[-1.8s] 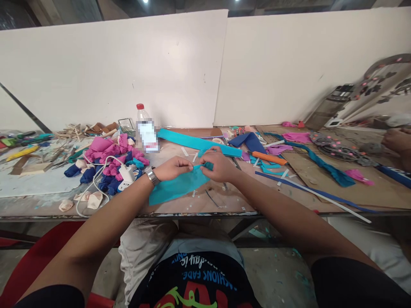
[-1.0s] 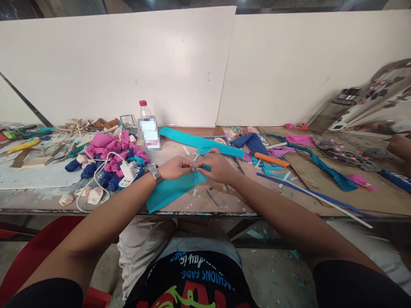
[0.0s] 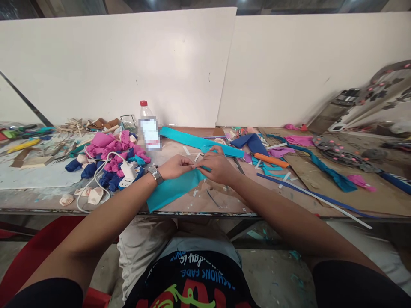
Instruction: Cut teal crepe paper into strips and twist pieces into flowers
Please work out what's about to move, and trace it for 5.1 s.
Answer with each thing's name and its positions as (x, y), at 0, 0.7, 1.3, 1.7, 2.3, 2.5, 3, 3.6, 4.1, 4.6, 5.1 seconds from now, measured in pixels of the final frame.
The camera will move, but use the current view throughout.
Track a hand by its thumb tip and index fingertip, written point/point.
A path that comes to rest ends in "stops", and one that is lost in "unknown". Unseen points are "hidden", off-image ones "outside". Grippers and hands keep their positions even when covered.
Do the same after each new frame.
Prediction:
left hand: (197, 167)/(193, 173) (195, 169)/(196, 170) (196, 170)/(195, 172) (197, 171)/(188, 176) (194, 172)/(188, 176) (195, 173)/(188, 175) (193, 176)/(188, 177) (194, 171)/(189, 176) (196, 168)/(191, 174) (197, 173)/(192, 175) (194, 170)/(186, 175)

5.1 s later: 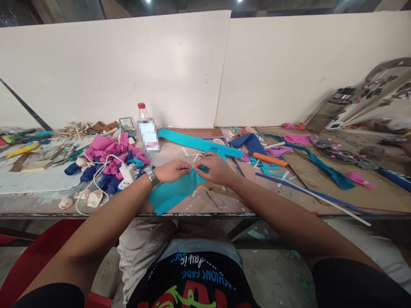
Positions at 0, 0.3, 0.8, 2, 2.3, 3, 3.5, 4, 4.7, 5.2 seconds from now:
left hand: (192, 171)/(185, 177) (188, 171)/(191, 177) (193, 174)/(192, 176) (193, 170)/(191, 174) (194, 170)/(195, 172) (194, 170)/(196, 171) (194, 173)/(195, 173) (194, 174)/(193, 176) (190, 172)/(191, 174) (193, 177)/(187, 181)

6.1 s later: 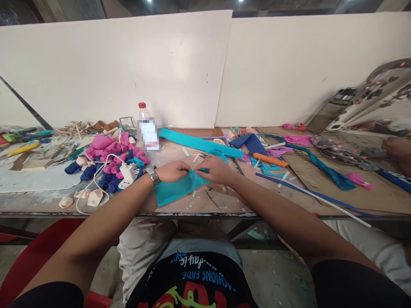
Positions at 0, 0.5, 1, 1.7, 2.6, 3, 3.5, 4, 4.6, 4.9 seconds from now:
left hand: (187, 176)/(186, 179) (188, 174)/(188, 178) (194, 172)/(191, 176) (193, 172)/(193, 174) (192, 171)/(194, 172) (194, 170)/(194, 172) (193, 172)/(190, 173) (192, 176)/(185, 177) (193, 172)/(191, 176) (194, 176)/(186, 179)

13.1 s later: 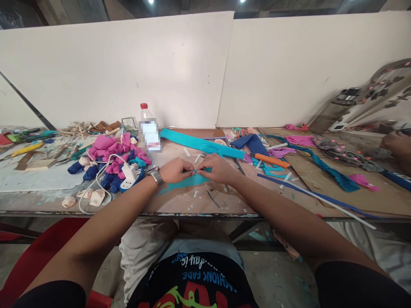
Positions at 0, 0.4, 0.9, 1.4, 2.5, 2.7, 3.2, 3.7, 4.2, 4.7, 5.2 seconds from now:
left hand: (195, 173)/(190, 177) (196, 173)/(185, 176) (191, 170)/(193, 175) (197, 169)/(193, 175) (197, 169)/(197, 171) (197, 169)/(196, 170) (196, 172)/(195, 175) (196, 174)/(194, 177) (196, 176)/(191, 178) (195, 173)/(192, 178) (196, 175)/(189, 180)

